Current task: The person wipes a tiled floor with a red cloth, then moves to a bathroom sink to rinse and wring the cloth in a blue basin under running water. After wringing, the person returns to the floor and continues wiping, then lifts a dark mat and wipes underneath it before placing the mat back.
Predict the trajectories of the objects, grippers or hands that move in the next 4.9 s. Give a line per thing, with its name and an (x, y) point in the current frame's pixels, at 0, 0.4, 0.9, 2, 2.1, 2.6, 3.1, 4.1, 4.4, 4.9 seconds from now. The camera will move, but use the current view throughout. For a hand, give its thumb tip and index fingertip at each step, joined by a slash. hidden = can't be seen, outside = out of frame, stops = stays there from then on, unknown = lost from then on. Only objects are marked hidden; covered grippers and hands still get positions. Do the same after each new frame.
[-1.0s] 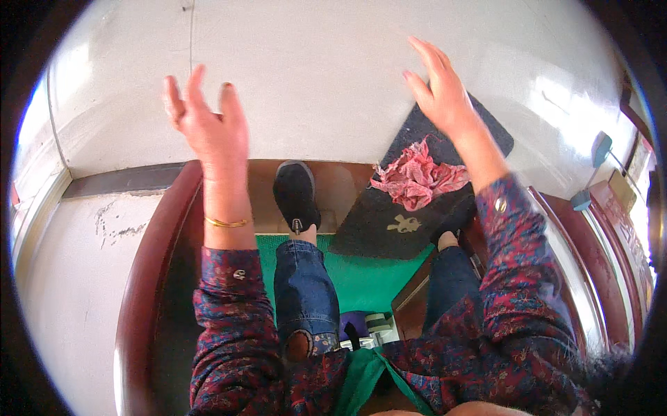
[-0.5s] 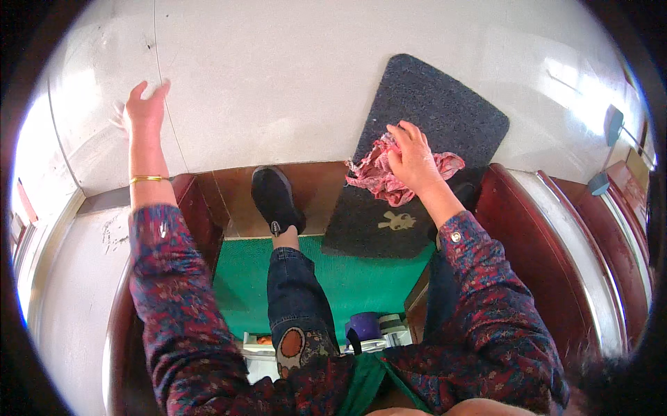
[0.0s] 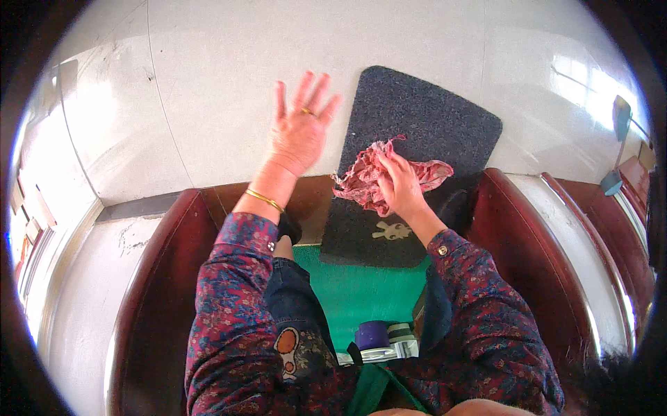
left hand: (317, 119)/(329, 97) (341, 153)/(355, 131) (292, 139)/(302, 121) (221, 153)/(198, 144) (218, 152)/(195, 143) (207, 150)/(184, 143) (221, 123)/(212, 105) (112, 111)/(108, 111) (68, 139)/(81, 111) (85, 138)/(103, 103)
right hand: (382, 178)/(382, 154) (325, 113)/(339, 91) (264, 102)/(269, 96) (138, 60)/(122, 49) (136, 63)/(126, 50) (148, 39)/(154, 42) (160, 50)/(160, 23) (343, 76)/(341, 57) (358, 88)/(356, 68) (348, 104)/(346, 86)

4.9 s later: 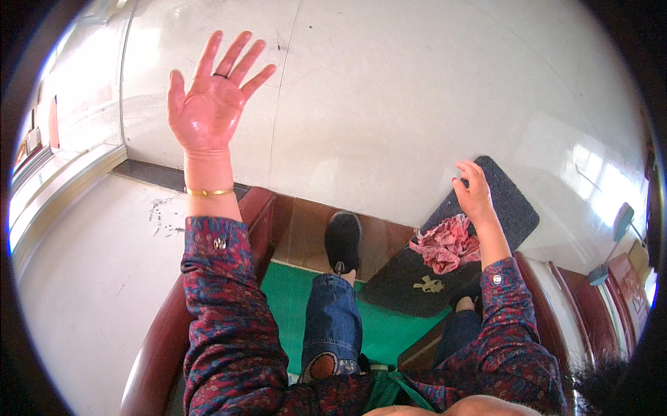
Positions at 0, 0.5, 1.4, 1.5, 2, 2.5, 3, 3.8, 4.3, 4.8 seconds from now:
red cloth: (446, 244) (457, 239) (467, 268) (470, 276) (453, 341) (479, 363) (524, 407) hidden hidden hidden
dark gray mat: (453, 239) (453, 239) (501, 250) (501, 258) (524, 321) (514, 323) hidden hidden hidden hidden
left hand: (187, 70)/(231, 43) (354, 141)/(349, 124) (471, 227)/(465, 213) (472, 250)/(468, 237) (486, 321)/(484, 309) (457, 351)/(446, 343) unknown
right hand: (456, 181)/(459, 164) (434, 249)/(440, 222) (477, 270)/(481, 257) (481, 276)/(480, 266) (463, 334)/(458, 325) (491, 351)/(486, 343) (531, 393)/(536, 377) unknown

